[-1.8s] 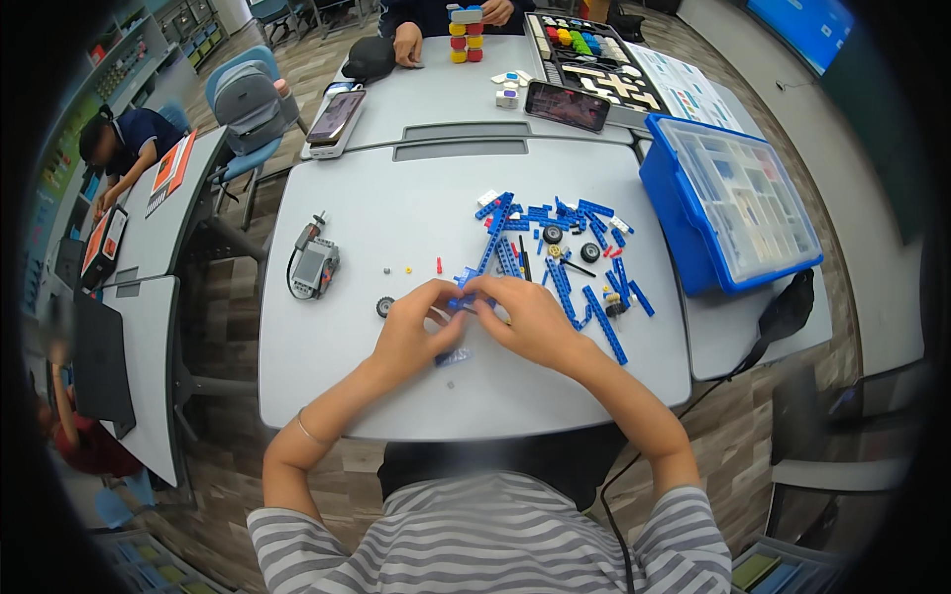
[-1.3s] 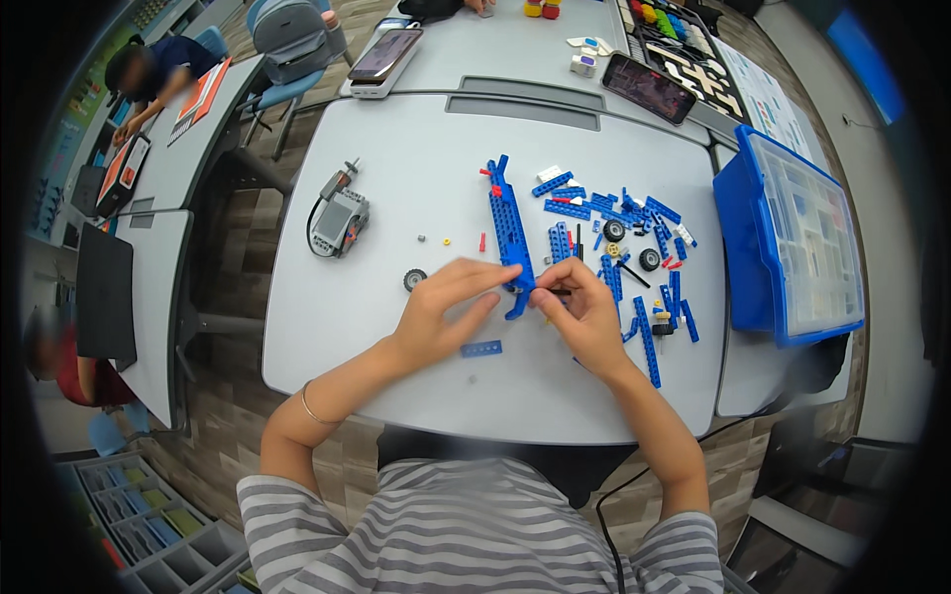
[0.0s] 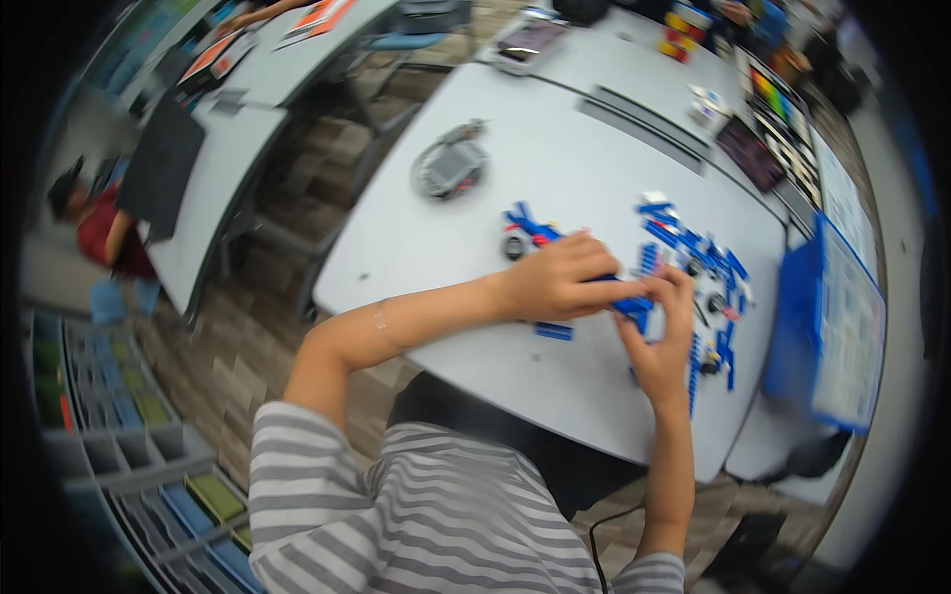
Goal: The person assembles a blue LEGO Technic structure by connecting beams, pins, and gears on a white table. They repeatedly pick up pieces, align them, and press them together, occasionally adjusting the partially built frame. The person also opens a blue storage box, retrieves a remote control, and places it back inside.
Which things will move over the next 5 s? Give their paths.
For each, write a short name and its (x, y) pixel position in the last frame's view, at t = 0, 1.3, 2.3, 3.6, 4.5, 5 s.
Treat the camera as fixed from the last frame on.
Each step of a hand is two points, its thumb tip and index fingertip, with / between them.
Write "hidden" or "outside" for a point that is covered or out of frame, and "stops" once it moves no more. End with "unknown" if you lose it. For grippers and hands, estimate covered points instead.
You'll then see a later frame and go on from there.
long blue Technic frame: (580, 264) (709, 204) (706, 203) (611, 244) (580, 220) (581, 254)
tan gear: hidden (540, 331) (615, 318) stops
black wheel with grey hub: (514, 247) (514, 247) (558, 232) hidden hidden (590, 239)
red connector pin: hidden (656, 121) (658, 121) (537, 193) (508, 175) (505, 256)
left hand: (602, 301)/(643, 289) (534, 315)/(548, 299) (572, 281)/(571, 197) (637, 259)/(659, 252) (630, 262)/(646, 248) (634, 275)/(649, 257)
right hand: (618, 318)/(640, 291) (746, 278)/(726, 268) (749, 276)/(726, 262) (641, 304)/(673, 255) (660, 294)/(654, 285) (633, 296)/(650, 292)

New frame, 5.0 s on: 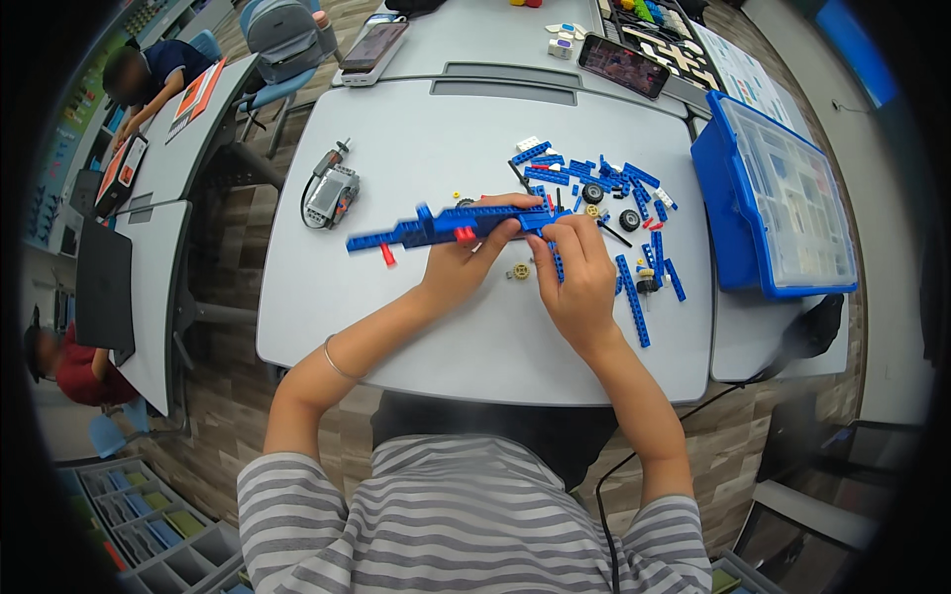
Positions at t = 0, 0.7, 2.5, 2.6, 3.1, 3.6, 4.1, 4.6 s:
long blue Technic frame: (458, 226) (391, 174) (457, 174) (452, 175) (466, 180) (492, 183) (491, 180) (500, 180)
black axle with small gear: hidden (461, 139) (489, 271) (485, 268) (503, 268) (507, 271) (512, 274) hidden
bent blue beam: (547, 223) (589, 241) (575, 202) (576, 209) (563, 204) stops
red connector pin: (388, 255) (305, 199) (442, 86) (433, 86) (447, 96) (491, 97) (485, 95) (508, 97)
bent blue beam with connector block: hidden (498, 156) (481, 289) (479, 289) (504, 286) (508, 297) stops
left hand: (518, 225)/(529, 202) (446, 158)/(461, 140) (478, 200)/(495, 232) (472, 196)/(493, 228) (491, 210)/(503, 234) (506, 227)/(512, 233) (507, 219)/(512, 237) (511, 227)/(514, 232)
right hand: (529, 245)/(544, 234) (575, 227)/(575, 238) (562, 227)/(574, 255) (572, 219)/(592, 240) (541, 252)/(548, 245) (522, 267)/(535, 274) (522, 266)/(535, 270) (524, 264)/(529, 265)

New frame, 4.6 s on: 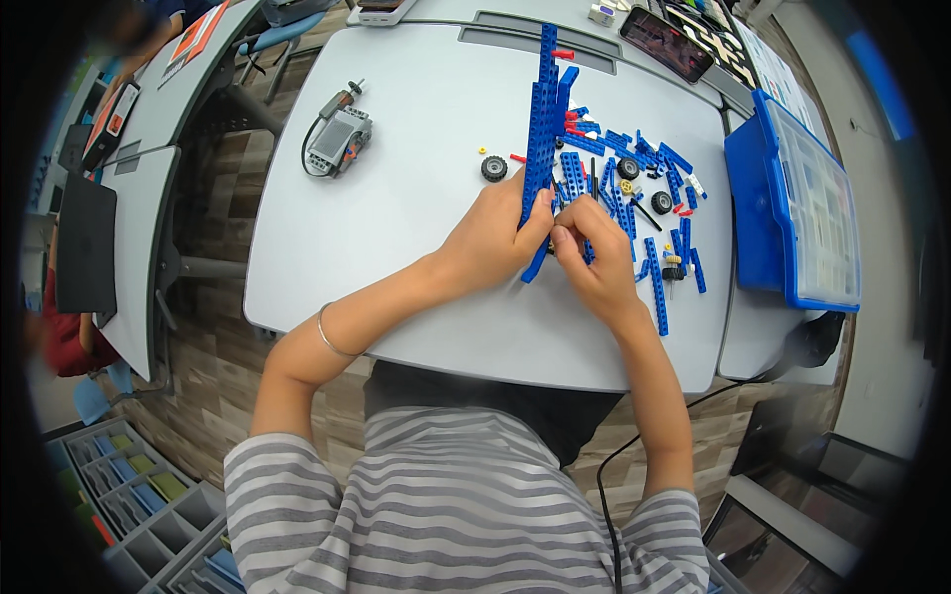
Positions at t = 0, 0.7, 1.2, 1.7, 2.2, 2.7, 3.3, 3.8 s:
long blue Technic frame: (542, 141) (549, 145) (510, 124) (510, 137) (521, 177) (527, 156) stops
black axle with small gear: hidden hidden (531, 230) (602, 156) (614, 191) (549, 238) (557, 247) (540, 261)
red connector pin: (563, 53) (575, 61) (511, 32) (541, 59) (552, 118) stops
bent blue beam with connector block: (533, 267) (535, 272) (527, 249) (489, 238) (490, 258) hidden hidden hidden
left hand: (549, 195)/(548, 199) (552, 195)/(550, 210) (534, 168)/(534, 186) (511, 172)/(497, 191) (523, 208)/(491, 211) (545, 210)/(544, 201) (546, 245)/(551, 237) (542, 223)/(541, 212)
right hand: (555, 236)/(560, 237) (557, 239)/(566, 243) (542, 244)/(546, 243) (650, 187)/(640, 187) (632, 197)/(629, 184) (553, 245)/(555, 236) (554, 249)/(555, 241) (542, 248)/(543, 233)

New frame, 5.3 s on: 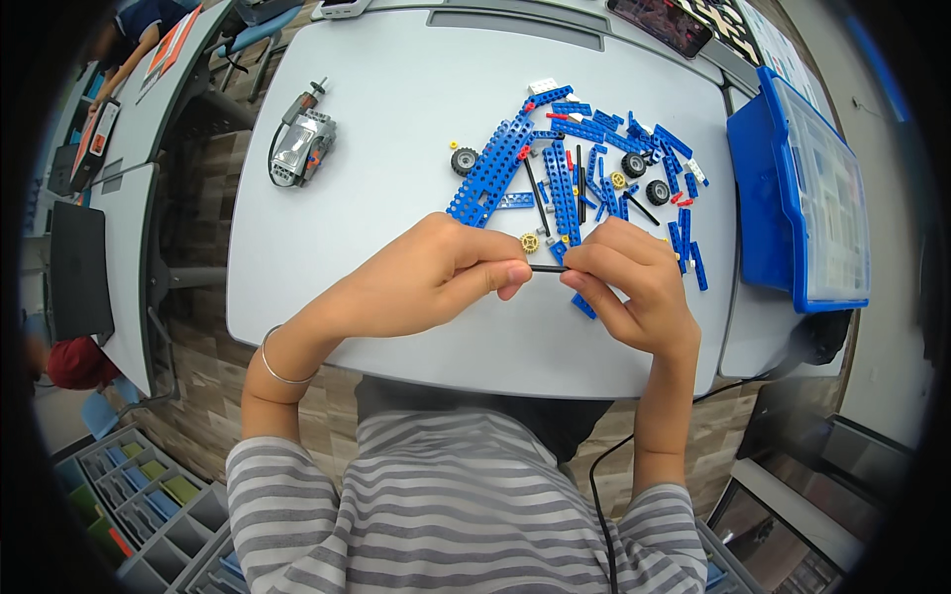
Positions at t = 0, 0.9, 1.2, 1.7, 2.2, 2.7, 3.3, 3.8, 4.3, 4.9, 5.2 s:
long blue Technic frame: (492, 174) (501, 173) (550, 203) (523, 247) (494, 272) (502, 237) (514, 259) (511, 244) (515, 265) (460, 199) (479, 213)
black axle with small gear: (547, 269) (644, 185) hidden hidden hidden hidden hidden hidden hidden hidden hidden
red connector pin: (529, 108) (560, 120) (626, 170) (579, 243) (576, 237) (559, 176) (579, 200) (564, 180) (586, 228) (599, 190) hidden
bent blue beam with connector block: hidden (451, 256) (440, 273) (420, 303) (398, 337) (443, 342) (441, 363) (450, 354) (435, 346) (414, 334) (420, 343)
left hand: (509, 271)/(497, 291) (485, 214)/(471, 200) (509, 242)/(506, 221) (541, 274)/(530, 262) (535, 277)/(514, 293) (520, 241)/(520, 221) (533, 260)/(532, 233) (529, 251)/(530, 223) (534, 268)/(542, 248) (489, 196)/(507, 197) (503, 237)/(517, 206)
right hand: (567, 276)/(575, 267) (638, 195)/(651, 180) (592, 210)/(592, 196) (542, 255)/(542, 242) (541, 264)/(548, 288) (539, 236)/(537, 243) (542, 250)/(552, 276) (535, 252)/(538, 262) (576, 229)/(577, 235) (605, 202)/(610, 217) (599, 202)/(608, 198)

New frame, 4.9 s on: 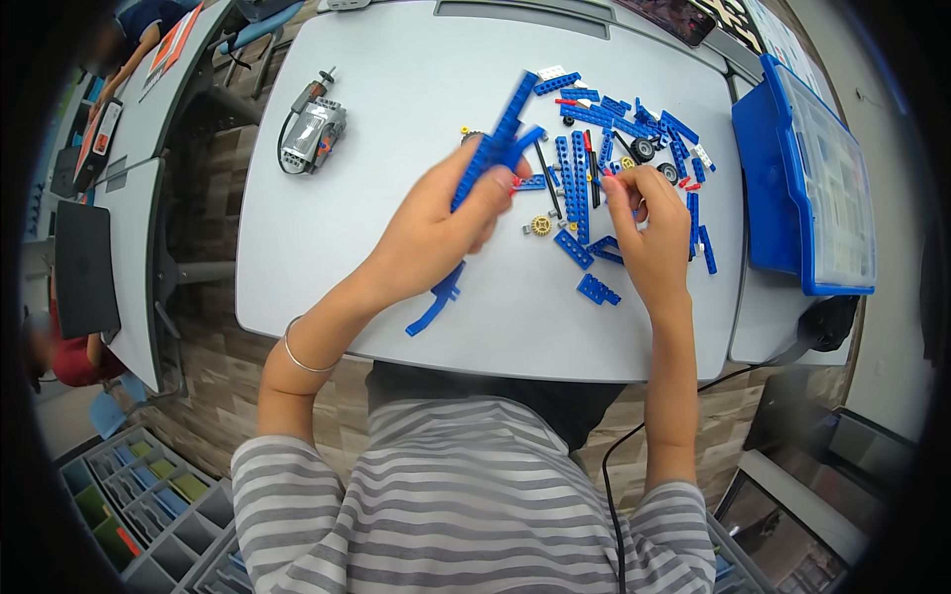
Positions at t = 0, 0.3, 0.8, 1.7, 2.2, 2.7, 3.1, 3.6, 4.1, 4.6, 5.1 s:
long blue Technic frame: (475, 178) (495, 193) (525, 233) (522, 257) (525, 242) (471, 156) (489, 134) (481, 137) (476, 135) (499, 128) (510, 170)
bent blue beam with connector block: (429, 315) (434, 325) (444, 341) (437, 338) (455, 337) (542, 270) (544, 263) (556, 256) (555, 250) (585, 212) (590, 216)
left hand: (503, 177)/(520, 178) (517, 217)/(529, 188) (549, 235)/(544, 208) (554, 219)/(553, 243) (548, 188)/(554, 224) (488, 154)/(513, 157) (529, 181)/(538, 192) (520, 168)/(538, 187) (520, 168)/(538, 182) (523, 166)/(536, 183) (503, 186)/(460, 210)
right hand: (615, 185)/(621, 200) (609, 185)/(618, 182) (548, 238)/(544, 230) (562, 215)/(557, 245) (579, 198)/(570, 217) (530, 246)/(540, 245) (534, 242)/(532, 251) (552, 205)/(537, 256) (560, 211)/(538, 248) (599, 194)/(573, 232) (599, 184)/(574, 234)

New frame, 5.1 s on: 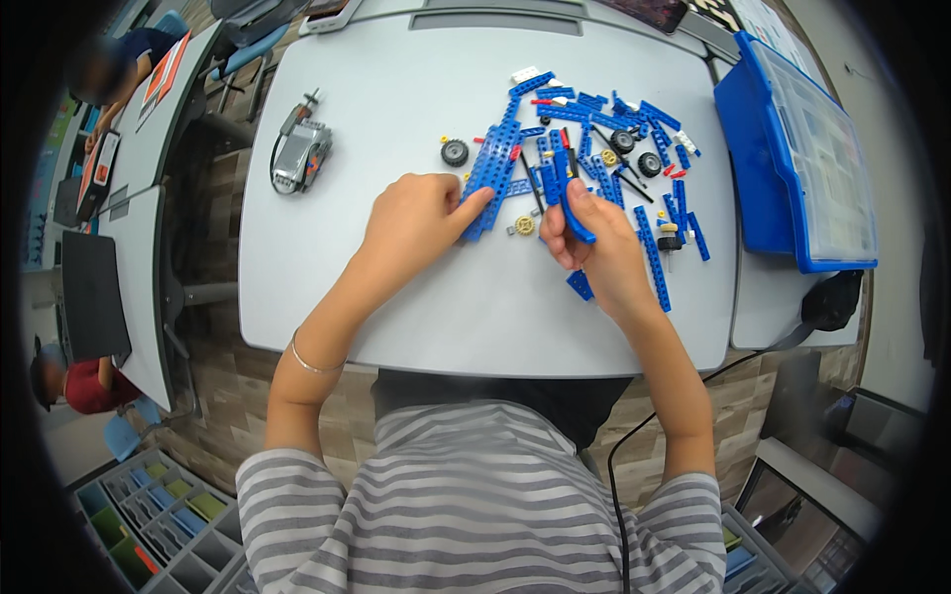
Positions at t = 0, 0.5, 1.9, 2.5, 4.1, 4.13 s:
long blue Technic frame: (492, 174) (493, 152) stops
bent blue beam with connector block: (571, 212) (524, 230) (512, 211) (518, 197) hidden hidden
left hand: (484, 190)/(446, 217) (513, 207)/(513, 215) (522, 203)/(530, 196) (526, 208)/(531, 182) (500, 201)/(499, 230) (500, 200)/(499, 231)
right hand: (576, 180)/(556, 231) (519, 226)/(512, 253) (568, 194)/(573, 179) (544, 214)/(547, 184) (507, 235)/(522, 223) (504, 235)/(520, 224)

